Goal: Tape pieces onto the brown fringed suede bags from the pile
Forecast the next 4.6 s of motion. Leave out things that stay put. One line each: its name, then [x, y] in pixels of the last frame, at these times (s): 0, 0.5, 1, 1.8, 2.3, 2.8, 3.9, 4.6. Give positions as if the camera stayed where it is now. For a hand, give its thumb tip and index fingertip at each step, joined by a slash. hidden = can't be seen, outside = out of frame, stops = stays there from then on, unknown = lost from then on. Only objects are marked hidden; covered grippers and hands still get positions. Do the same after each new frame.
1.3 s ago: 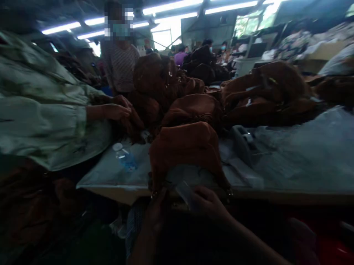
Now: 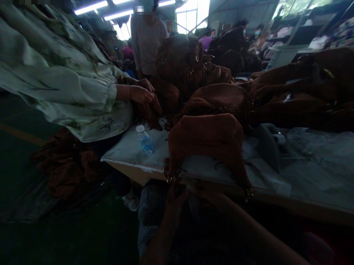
small translucent wrapping piece: [193, 199] [188, 206] [186, 206] [188, 199] [188, 189] [182, 178] [183, 177] [184, 175]
left hand: [189, 190]/[181, 178] [187, 196]/[180, 181] [181, 199]/[171, 185] [183, 189]/[178, 185] [182, 185]/[185, 183] unknown
right hand: [192, 189]/[193, 192] [175, 188]/[179, 190] [177, 184]/[178, 185] [178, 183]/[181, 186] [186, 178]/[186, 182] [182, 170]/[183, 173] [184, 168]/[184, 170] [184, 168]/[184, 170]

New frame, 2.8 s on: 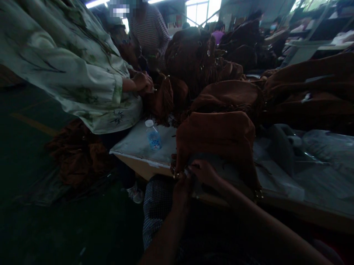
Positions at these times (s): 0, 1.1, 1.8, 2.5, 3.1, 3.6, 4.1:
right hand: [189, 167]/[189, 170] [191, 165]/[190, 167] [191, 165]/[190, 167] [191, 165]/[189, 167] [191, 166]/[188, 168] [192, 169]/[191, 167] [193, 179]/[187, 175]

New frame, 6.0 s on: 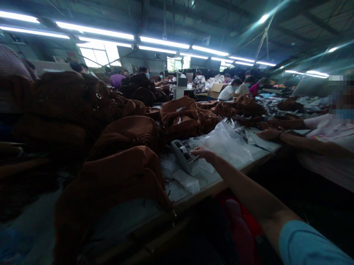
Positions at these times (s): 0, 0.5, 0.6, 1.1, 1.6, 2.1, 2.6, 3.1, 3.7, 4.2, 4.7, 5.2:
strip of clear tape: [190, 153] [198, 164] [200, 164] [129, 225] [81, 261] [82, 263] hidden hidden hidden hidden hidden hidden
right hand: [189, 151]/[193, 155] [199, 164]/[203, 167] [198, 165]/[202, 168] [135, 231]/[141, 230] [90, 256]/[94, 258] [85, 261]/[97, 256] [92, 256]/[97, 258] [90, 258]/[87, 262] outside outside [92, 262]/outside outside

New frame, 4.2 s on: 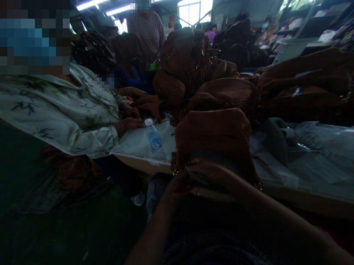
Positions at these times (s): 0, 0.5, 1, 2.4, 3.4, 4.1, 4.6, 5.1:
right hand: [189, 170]/[189, 173] [193, 168]/[193, 173] [190, 170]/[189, 172] [190, 174]/[186, 175] [236, 142]/[232, 143] [256, 141]/[251, 140] [255, 142]/[250, 143] [272, 137]/[266, 141]

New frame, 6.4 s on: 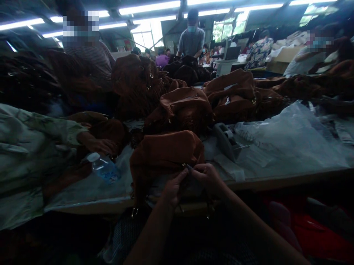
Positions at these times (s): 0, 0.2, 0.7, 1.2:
right hand: [190, 169]/[194, 178] [191, 168]/[194, 176] [192, 167]/[191, 169] [191, 162]/[191, 167]

